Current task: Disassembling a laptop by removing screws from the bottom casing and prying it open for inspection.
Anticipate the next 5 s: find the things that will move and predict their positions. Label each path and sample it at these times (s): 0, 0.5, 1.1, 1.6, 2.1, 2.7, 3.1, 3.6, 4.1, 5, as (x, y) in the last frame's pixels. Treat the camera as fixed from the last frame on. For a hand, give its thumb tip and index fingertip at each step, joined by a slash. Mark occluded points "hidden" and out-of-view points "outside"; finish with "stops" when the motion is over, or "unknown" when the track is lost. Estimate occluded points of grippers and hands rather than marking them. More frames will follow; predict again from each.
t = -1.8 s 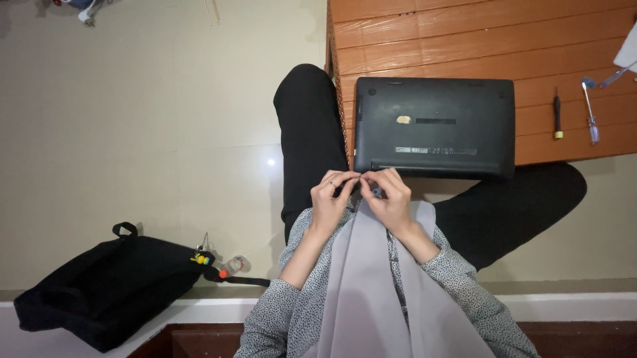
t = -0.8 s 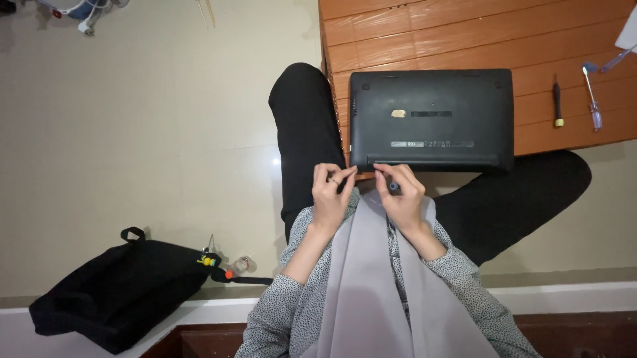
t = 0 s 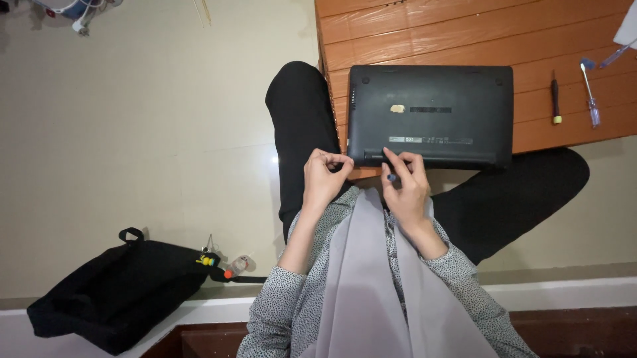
black screwdriver with blue cap: (392, 178) (390, 179) (391, 179) (391, 178) (422, 185) (407, 167) (403, 177) (386, 204) (380, 204) (377, 198)
left hand: (352, 165)/(350, 162) (350, 165)/(348, 166) (345, 164)/(345, 166) (347, 161)/(342, 155) (349, 162)/(344, 164) (354, 123)/(347, 97) (356, 133)/(348, 106) (364, 135)/(353, 107) (356, 132)/(352, 109) (361, 178)/(363, 172)
right hand: (385, 164)/(384, 151) (385, 166)/(383, 152) (385, 167)/(382, 152) (385, 167)/(382, 153) (414, 166)/(393, 165) (386, 162)/(384, 155) (386, 170)/(386, 164) (368, 190)/(369, 185) (367, 188)/(368, 186) (362, 180)/(373, 189)

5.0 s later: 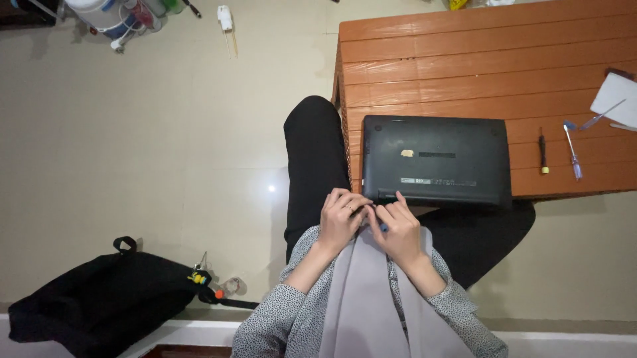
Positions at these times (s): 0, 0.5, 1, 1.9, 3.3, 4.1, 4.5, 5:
black screwdriver with blue cap: (381, 226) (378, 215) (371, 212) (371, 213) (369, 203) (375, 203) stops
left hand: (367, 206)/(370, 200) (367, 202)/(370, 200) (368, 204)/(370, 195) (369, 203)/(368, 186) (364, 195)/(368, 192) stops
right hand: (368, 207)/(378, 217) (373, 213)/(373, 200) (371, 214)/(370, 202) (373, 211)/(367, 203) (371, 202)/(365, 195) (366, 201)/(371, 202) (368, 198)/(373, 203) (370, 199)/(372, 193)

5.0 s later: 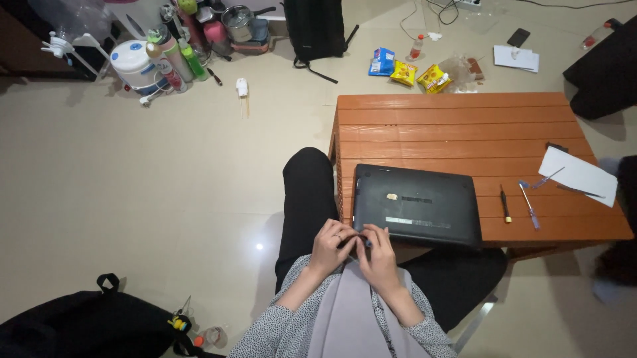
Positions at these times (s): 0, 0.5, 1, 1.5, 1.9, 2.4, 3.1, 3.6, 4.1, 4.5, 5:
black screwdriver with blue cap: (366, 244) (365, 245) (369, 246) (364, 244) (390, 222) (441, 182) (443, 181) (444, 182) (452, 183) (479, 191) (471, 189)
left hand: (355, 238)/(357, 234) (354, 238)/(357, 235) (357, 239)/(361, 236) (358, 239)/(361, 238) (363, 236)/(360, 225) (383, 190)/(380, 174) (408, 213)/(403, 187) (408, 213)/(393, 177) (408, 213)/(396, 188) (408, 213)/(397, 187) (402, 173)/(396, 167)
right hand: (358, 240)/(360, 235) (356, 239)/(361, 239) (360, 242)/(361, 237) (357, 241)/(360, 239) (379, 223)/(383, 230) (426, 179)/(427, 182) (429, 181)/(428, 184) (430, 182)/(428, 185) (436, 180)/(434, 185) (466, 180)/(460, 189) (457, 183)/(457, 188)

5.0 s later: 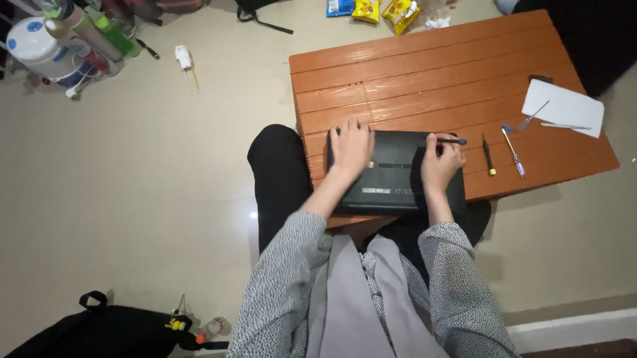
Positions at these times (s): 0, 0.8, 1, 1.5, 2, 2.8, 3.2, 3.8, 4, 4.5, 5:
black laptop: (395, 172) (387, 183) stops
black screwdriver with blue cap: (447, 140) (435, 151) (436, 151) (440, 150) (396, 136) (389, 138) (389, 138) (390, 135) (388, 137) (384, 137) (375, 135)
left hand: (371, 134)/(364, 128) (349, 99)/(343, 96) (348, 99)/(342, 96) (361, 141)/(358, 141) (361, 149)/(359, 148) (360, 148)/(358, 148) (360, 148)/(358, 149) (357, 150)/(356, 149) (357, 150)/(358, 147) (359, 148)/(360, 141) (358, 147)/(362, 140)
right hand: (431, 136)/(432, 141) (419, 143)/(419, 150) (421, 143)/(418, 149) (424, 140)/(422, 144) (382, 139)/(383, 145) (374, 139)/(374, 143) (374, 140)/(374, 145) (375, 134)/(374, 142) (373, 138)/(375, 145) (371, 139)/(374, 144) (365, 138)/(373, 149)

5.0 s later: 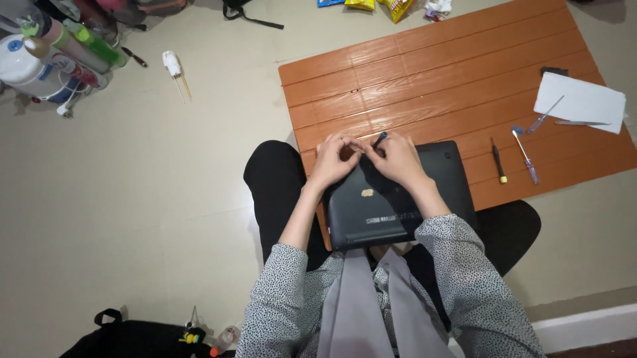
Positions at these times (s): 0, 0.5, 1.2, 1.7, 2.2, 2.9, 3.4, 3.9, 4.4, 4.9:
black screwdriver with blue cap: (377, 142) (368, 139) (369, 140) (361, 140) (365, 140) (365, 139) (364, 139) (373, 137) (369, 140) (380, 136)
left hand: (359, 157)/(363, 149) (362, 159)/(361, 152) (365, 161)/(365, 146) (361, 159)/(361, 141) (366, 156)/(364, 141) stops
right hand: (366, 148)/(376, 157) (359, 152)/(372, 146) (361, 149)/(368, 144) (360, 153)/(363, 143) (361, 154)/(365, 141) (363, 152)/(368, 144) (365, 151)/(367, 140) (364, 149)/(374, 146) (364, 150)/(368, 142) (364, 145)/(377, 144)

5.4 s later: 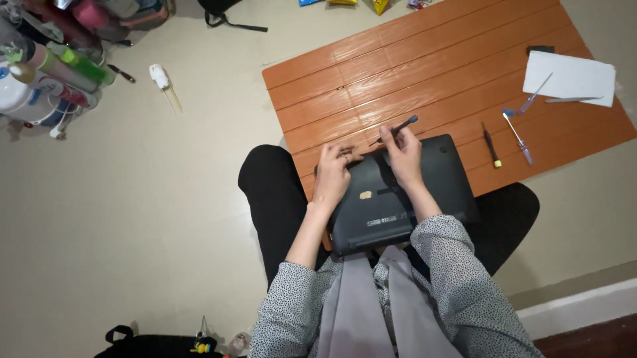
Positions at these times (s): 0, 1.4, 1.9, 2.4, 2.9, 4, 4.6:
black laptop: (396, 194) (358, 189) (358, 185) (360, 186) (360, 186) (359, 194) (337, 173)
black screwdriver with blue cap: (397, 128) (441, 153) (444, 154) (456, 136) (451, 137) (413, 241) (407, 214)
left hand: (342, 162)/(364, 161) (349, 101)/(342, 100) (367, 106)/(365, 102) (410, 140)/(414, 121) (340, 115)/(331, 107) (402, 137)/(408, 132) (364, 147)/(367, 140)
right hand: (381, 129)/(381, 131) (425, 150)/(422, 151) (427, 149)/(426, 150) (441, 131)/(444, 132) (434, 134)/(437, 133) (391, 231)/(391, 230) (391, 209)/(387, 210)

